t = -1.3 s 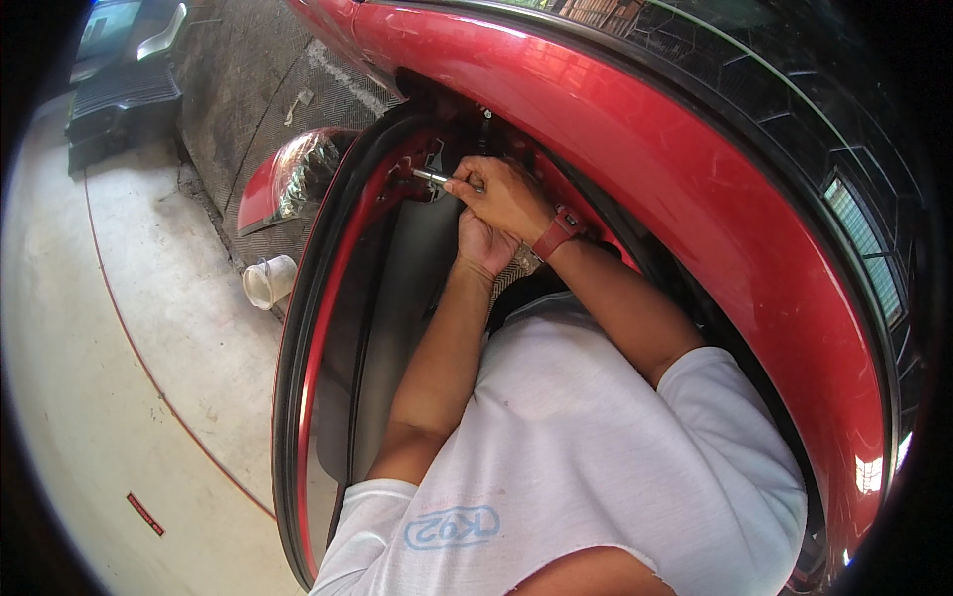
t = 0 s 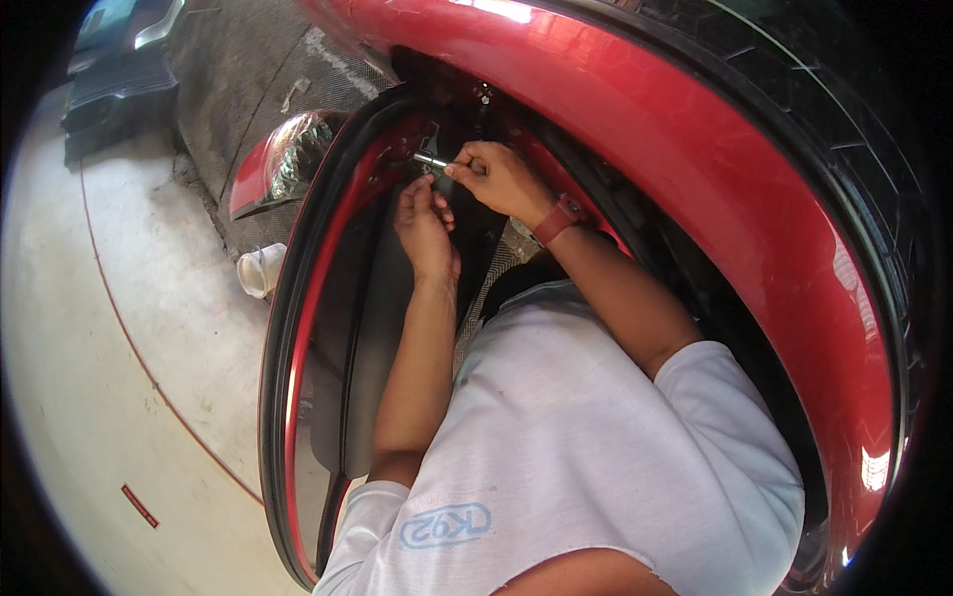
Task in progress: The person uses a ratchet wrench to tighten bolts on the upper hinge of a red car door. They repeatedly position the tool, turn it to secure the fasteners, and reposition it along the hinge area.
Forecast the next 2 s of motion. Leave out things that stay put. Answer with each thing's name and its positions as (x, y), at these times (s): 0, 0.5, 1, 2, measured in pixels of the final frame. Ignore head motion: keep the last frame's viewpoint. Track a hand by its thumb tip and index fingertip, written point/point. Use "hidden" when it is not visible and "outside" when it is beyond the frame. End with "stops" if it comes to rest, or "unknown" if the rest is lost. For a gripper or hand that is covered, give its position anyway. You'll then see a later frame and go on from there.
silver socket ratchet wrench: (433, 162) (473, 167) (663, 219) (710, 206)
left hand: (424, 180)/(431, 178) (421, 181)/(427, 178) (421, 180)/(429, 173) (485, 331)/(489, 322)
right hand: (448, 168)/(460, 172) (489, 180)/(496, 182) (668, 240)/(671, 236) (704, 220)/(710, 210)

